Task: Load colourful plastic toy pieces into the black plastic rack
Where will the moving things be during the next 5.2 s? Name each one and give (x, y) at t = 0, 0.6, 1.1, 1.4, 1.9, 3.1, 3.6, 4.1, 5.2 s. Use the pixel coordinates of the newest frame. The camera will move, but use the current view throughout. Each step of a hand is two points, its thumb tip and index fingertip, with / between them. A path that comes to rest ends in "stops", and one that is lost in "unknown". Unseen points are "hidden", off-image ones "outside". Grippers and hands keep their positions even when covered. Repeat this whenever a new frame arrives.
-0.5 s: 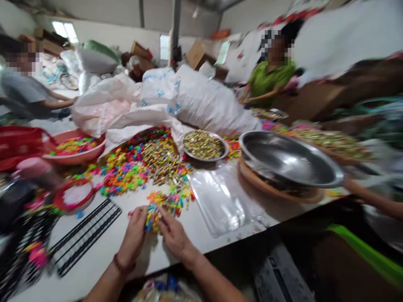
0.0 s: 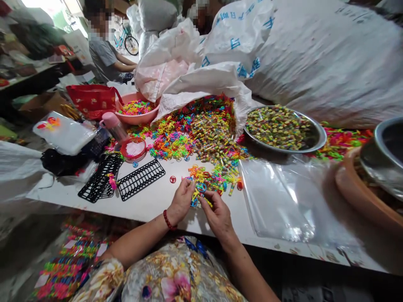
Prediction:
yellow and green toy bicycle: hidden hidden hidden hidden hidden hidden hidden (170, 146) (197, 195)
left hand: (196, 182)/(195, 187) (195, 184)/(193, 191) (194, 183)/(194, 190) (194, 185)/(193, 193) (194, 185)/(191, 193) (180, 158)/(181, 159) (181, 158)/(179, 158) (170, 139)/(176, 144) (198, 193)/(197, 192)

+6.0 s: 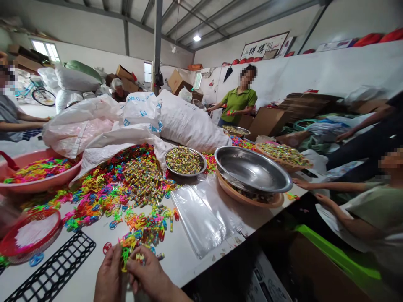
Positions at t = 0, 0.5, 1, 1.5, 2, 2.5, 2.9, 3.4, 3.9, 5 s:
orange toy bicycle with yellow wheels: hidden hidden hidden hidden hidden hidden hidden (102, 205) (107, 209) (124, 251)
bunch of clear candy tubes: (142, 258) (140, 256) (139, 257) (139, 261) (134, 268) (142, 252) (147, 241) (139, 251) (143, 244) (141, 243)
left hand: (125, 243)/(126, 245) (125, 242)/(125, 246) (125, 240)/(125, 243) (125, 243)/(126, 243) (125, 241)/(127, 241) (95, 217)/(99, 212) (86, 204)/(86, 204) (97, 203)/(93, 206) (100, 209)/(99, 213) (123, 238)/(123, 236)
right hand: (126, 257)/(129, 258) (130, 257)/(129, 258) (130, 258)/(130, 254) (132, 260)/(132, 255) (128, 265)/(126, 265) (149, 235)/(148, 227) (141, 245)/(141, 240) (134, 256)/(132, 250) (135, 245)/(138, 251) (129, 248)/(132, 248)

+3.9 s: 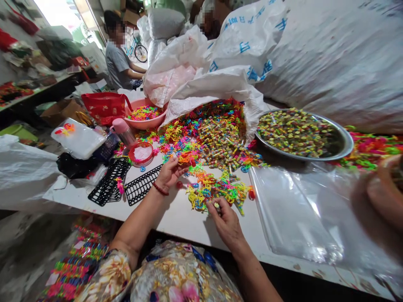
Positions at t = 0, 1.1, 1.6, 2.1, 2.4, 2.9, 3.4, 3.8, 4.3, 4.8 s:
orange toy bicycle with yellow wheels: (186, 159) (197, 200) (204, 204) (202, 211) (199, 208) (207, 215) (211, 216) (209, 209) (211, 212) (209, 215)
yellow toy bicycle with red wheels: hidden hidden hidden hidden (192, 192) (192, 199) (192, 202) (192, 201) (196, 211) hidden
bunch of clear candy tubes: (215, 205) (214, 203) hidden hidden hidden hidden hidden (229, 218) (225, 228) (221, 233)
left hand: (180, 157)/(179, 160) (199, 190)/(197, 187) (201, 196)/(199, 186) (200, 198)/(201, 189) (202, 203)/(201, 197) (203, 211)/(207, 205) (206, 214)/(209, 209) (205, 209)/(204, 203) (205, 215)/(205, 210) (208, 219)/(208, 218)
right hand: (208, 201)/(208, 207) (203, 201)/(204, 201) (210, 206)/(210, 204) (205, 209)/(204, 208) (206, 206)/(203, 201) (210, 208)/(206, 205) (207, 211)/(202, 208) (217, 214)/(216, 206) (219, 224)/(213, 211) (227, 232)/(214, 216)

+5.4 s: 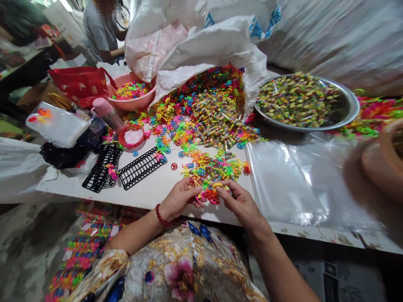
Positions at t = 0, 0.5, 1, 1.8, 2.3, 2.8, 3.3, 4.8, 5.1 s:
orange toy bicycle with yellow wheels: (212, 192) (207, 187) (206, 185) (205, 193) (207, 194) (216, 166) hidden hidden hidden
yellow toy bicycle with red wheels: hidden hidden hidden hidden hidden (180, 172) (179, 174) (184, 188) (182, 184)
small clear candy tube: hidden hidden hidden hidden hidden hidden (194, 177) (194, 194) (188, 197)
left hand: (205, 186)/(202, 185) (203, 192)/(200, 181) (198, 191)/(203, 188) (197, 195)/(203, 192) (195, 197)/(204, 194) (176, 170)/(175, 173) (165, 168)/(170, 170) (181, 177)/(180, 184) (177, 175)/(178, 182)
right hand: (215, 189)/(214, 188) (209, 185)/(209, 184) (204, 186)/(205, 184) (208, 197)/(205, 191) (207, 196)/(207, 193) (207, 173)/(211, 169) (183, 175)/(186, 177) (184, 192)/(182, 193) (187, 185)/(182, 184)

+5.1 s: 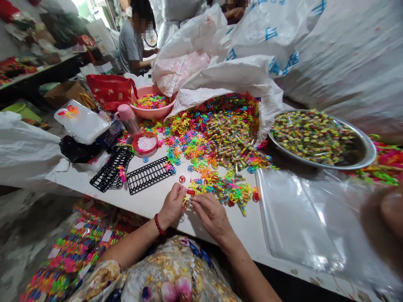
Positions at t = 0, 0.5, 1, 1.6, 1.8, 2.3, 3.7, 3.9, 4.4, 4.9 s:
green toy bicycle with blue wheels: hidden hidden hidden (179, 152) (180, 150) (189, 174) (197, 181) (199, 189) stops
small clear candy tube: (194, 213) (182, 216) stops
left hand: (186, 188)/(185, 195) (178, 163)/(176, 159) (178, 155)/(177, 151) (181, 153)/(175, 154) (182, 151)/(177, 151) (191, 162)/(189, 168) (199, 171)/(198, 175) (199, 173)/(199, 177) (201, 177)/(199, 181) (191, 175)/(193, 179)
right hand: (195, 201)/(191, 199) (224, 164)/(222, 164) (221, 161)/(220, 159) (203, 188)/(204, 186) (196, 184)/(196, 185) (197, 175)/(195, 172) (204, 188)/(201, 188) (205, 187)/(202, 188) (203, 192)/(199, 191) (218, 184)/(214, 184)

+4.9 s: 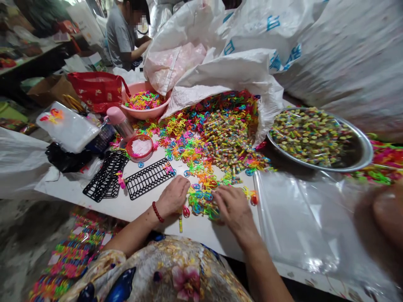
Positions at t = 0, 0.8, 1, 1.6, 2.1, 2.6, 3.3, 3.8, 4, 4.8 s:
pink toy bicycle with blue wheels: (169, 169) (165, 171) (164, 172) (164, 141) hidden hidden hidden hidden hidden hidden
yellow toy bicycle with blue wheels: hidden hidden hidden hidden hidden (173, 152) (195, 185) (195, 192) (196, 194) (197, 190)
bunch of clear candy tubes: hidden hidden hidden (232, 161) (243, 177) (226, 184) (212, 188) (204, 194) stops
left hand: (188, 183)/(190, 187) (166, 172)/(164, 172) (165, 174)/(163, 172) (162, 139)/(163, 139) (174, 144)/(172, 144) (174, 152)/(171, 149) (196, 184)/(193, 179) (198, 182)/(194, 178) (199, 182)/(197, 183) (197, 179)/(193, 186)
right hand: (216, 193)/(212, 192) (231, 167)/(235, 170) (232, 168)/(235, 171) (230, 164)/(231, 166) (243, 171)/(241, 168) (218, 182)/(220, 182) (203, 187)/(200, 184) (198, 194)/(194, 184) (199, 194)/(195, 185) (199, 194)/(197, 191)

